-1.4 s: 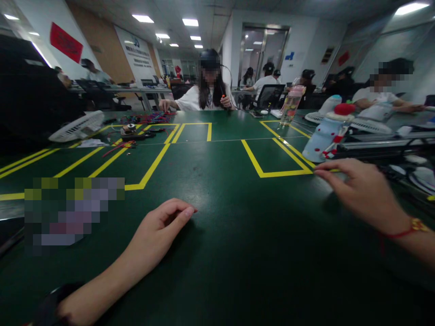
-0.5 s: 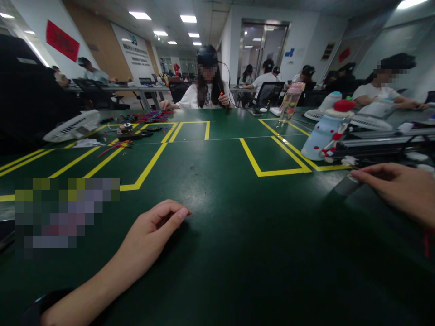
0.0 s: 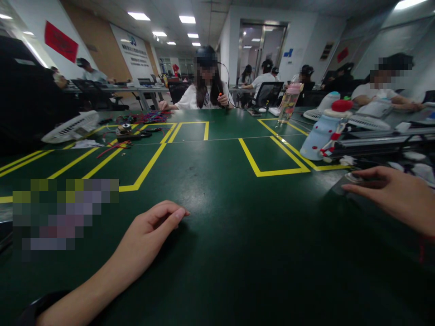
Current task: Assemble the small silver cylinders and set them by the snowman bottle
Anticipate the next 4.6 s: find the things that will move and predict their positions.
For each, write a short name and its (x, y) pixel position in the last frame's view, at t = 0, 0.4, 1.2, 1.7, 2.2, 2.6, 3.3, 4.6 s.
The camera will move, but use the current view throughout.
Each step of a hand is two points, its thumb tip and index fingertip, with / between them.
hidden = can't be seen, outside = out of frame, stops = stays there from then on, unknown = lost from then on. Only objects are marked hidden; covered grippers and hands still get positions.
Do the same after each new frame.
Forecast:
small silver cylindrical motor: (345, 185) (341, 176) (236, 222) (241, 221) (339, 176) (340, 178) (340, 178) (287, 189)
tiny dark metal gear: hidden hidden (236, 218) (232, 233) (230, 233) (230, 233) hidden hidden
left hand: (185, 210)/(188, 216) (186, 211)/(189, 217) (233, 219)/(238, 213) (235, 237)/(231, 231) (194, 217)/(193, 211) (197, 217)/(196, 217) (197, 218)/(196, 220) (197, 219)/(197, 221)
right hand: (343, 186)/(355, 176) (335, 181)/(351, 168) (238, 246)/(238, 202) (242, 241)/(235, 215) (327, 177)/(342, 165) (244, 235)/(235, 209) (349, 165)/(347, 161) (297, 199)/(297, 182)

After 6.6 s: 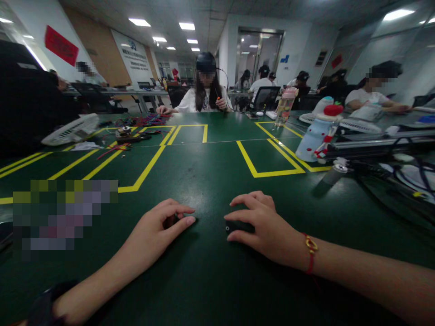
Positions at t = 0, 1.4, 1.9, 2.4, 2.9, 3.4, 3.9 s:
small silver cylindrical motor: (334, 175) (334, 175) (334, 175) (332, 176) (288, 183) (234, 222) (242, 219)
tiny dark metal gear: (227, 228) hidden hidden hidden hidden (233, 217) (229, 227)
left hand: (194, 219)/(196, 213) (193, 217)/(194, 215) (192, 219)/(194, 216) (194, 217)/(195, 216) (195, 218)/(195, 216) (213, 217)/(216, 209) (228, 227)/(228, 225)
right hand: (230, 239)/(225, 222) (342, 164)/(347, 165) (341, 164)/(347, 165) (331, 177)/(343, 169) (291, 194)/(296, 175) (238, 246)/(237, 206) (240, 237)/(237, 214)

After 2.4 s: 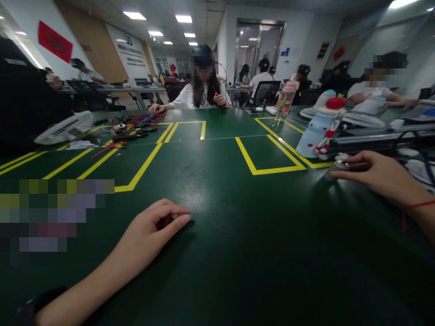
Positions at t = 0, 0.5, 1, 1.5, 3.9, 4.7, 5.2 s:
small silver cylindrical motor: (334, 172) (288, 180) (231, 221) (239, 219) (337, 173) (252, 203) (231, 220)
tiny dark metal gear: hidden hidden (231, 217) (226, 227) hidden hidden (231, 214)
left hand: (190, 217)/(191, 215) (191, 217)/(192, 215) (209, 216)/(213, 208) (225, 226)/(226, 224) (189, 222)/(190, 216) (189, 221)/(191, 216) (227, 218)/(231, 210)
right hand: (333, 173)/(346, 165) (291, 191)/(296, 171) (235, 247)/(235, 205) (238, 236)/(234, 213) unknown

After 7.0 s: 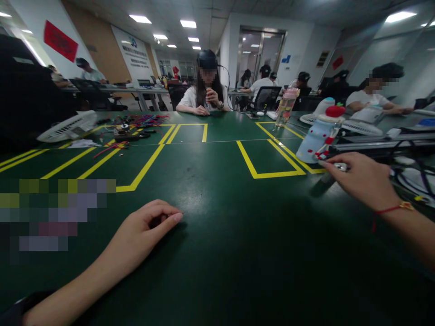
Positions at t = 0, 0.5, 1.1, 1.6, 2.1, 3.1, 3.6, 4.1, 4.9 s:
small silver cylindrical motor: (328, 179) (328, 179) (328, 179) (328, 179) (269, 192) (241, 221) (330, 172) (337, 176) (337, 176)
left hand: (182, 216)/(181, 217) (182, 215)/(182, 218) (180, 218)/(181, 219) (183, 216)/(182, 221) (182, 218)/(181, 221) (227, 229)/(225, 226) (179, 215)/(180, 209) (181, 216)/(181, 213) (182, 215)/(183, 215)
right hand: (323, 165)/(324, 166) (338, 166)/(342, 166) (340, 167)/(339, 165) (335, 168)/(340, 168) (275, 200)/(279, 183) (242, 236)/(237, 215) (321, 174)/(330, 165) (257, 216)/(254, 196) (344, 166)/(351, 166)

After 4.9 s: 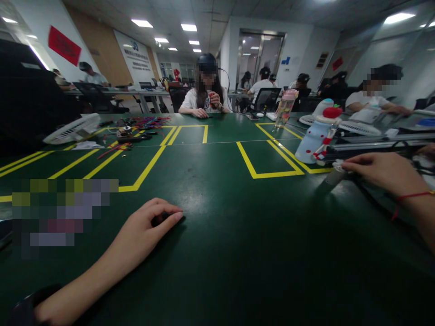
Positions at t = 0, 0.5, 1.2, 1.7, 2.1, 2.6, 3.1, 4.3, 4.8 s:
small silver cylindrical motor: (334, 177) (334, 177) (332, 174) (231, 218) (234, 219) (233, 218) (266, 190) (332, 179) (332, 179)
tiny dark metal gear: hidden hidden hidden (230, 215) (235, 212) (222, 195) (224, 227) hidden hidden
left hand: (183, 213)/(184, 214) (183, 214)/(184, 213) (182, 215)/(183, 213) (185, 214)/(185, 214) (231, 212)/(237, 212) (222, 201)/(224, 202) (207, 217)/(210, 212) (186, 213)/(189, 214) (186, 214)/(189, 215)
right hand: (341, 166)/(348, 166) (341, 166)/(348, 167) (324, 178)/(337, 167) (237, 236)/(232, 212) (235, 237)/(236, 202) (237, 234)/(235, 203) (267, 201)/(273, 175) (333, 164)/(337, 165) (342, 169)/(349, 168)

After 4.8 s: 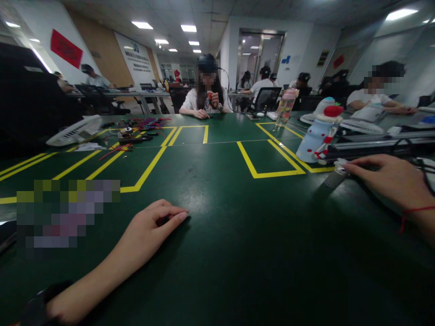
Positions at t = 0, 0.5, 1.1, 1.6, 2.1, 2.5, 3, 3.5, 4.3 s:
small silver cylindrical motor: (335, 177) (335, 177) (335, 177) (259, 202) (233, 221) (237, 219) (239, 217) (338, 175) (339, 177)
tiny dark metal gear: hidden hidden hidden hidden (233, 218) (238, 213) (226, 228) (225, 230) hidden
left hand: (187, 214)/(190, 215) (188, 214)/(190, 215) (188, 215)/(190, 215) (188, 215)/(189, 215) (218, 216)/(225, 209) (234, 211)/(239, 210) (223, 229)/(227, 225) (186, 214)/(189, 213) (186, 214)/(188, 216)
right hand: (344, 167)/(351, 167) (343, 168)/(348, 169) (341, 175)/(347, 170) (270, 207)/(268, 193) (236, 240)/(236, 201) (238, 237)/(234, 203) (242, 231)/(237, 206) (328, 176)/(344, 162) (345, 160)/(349, 161)

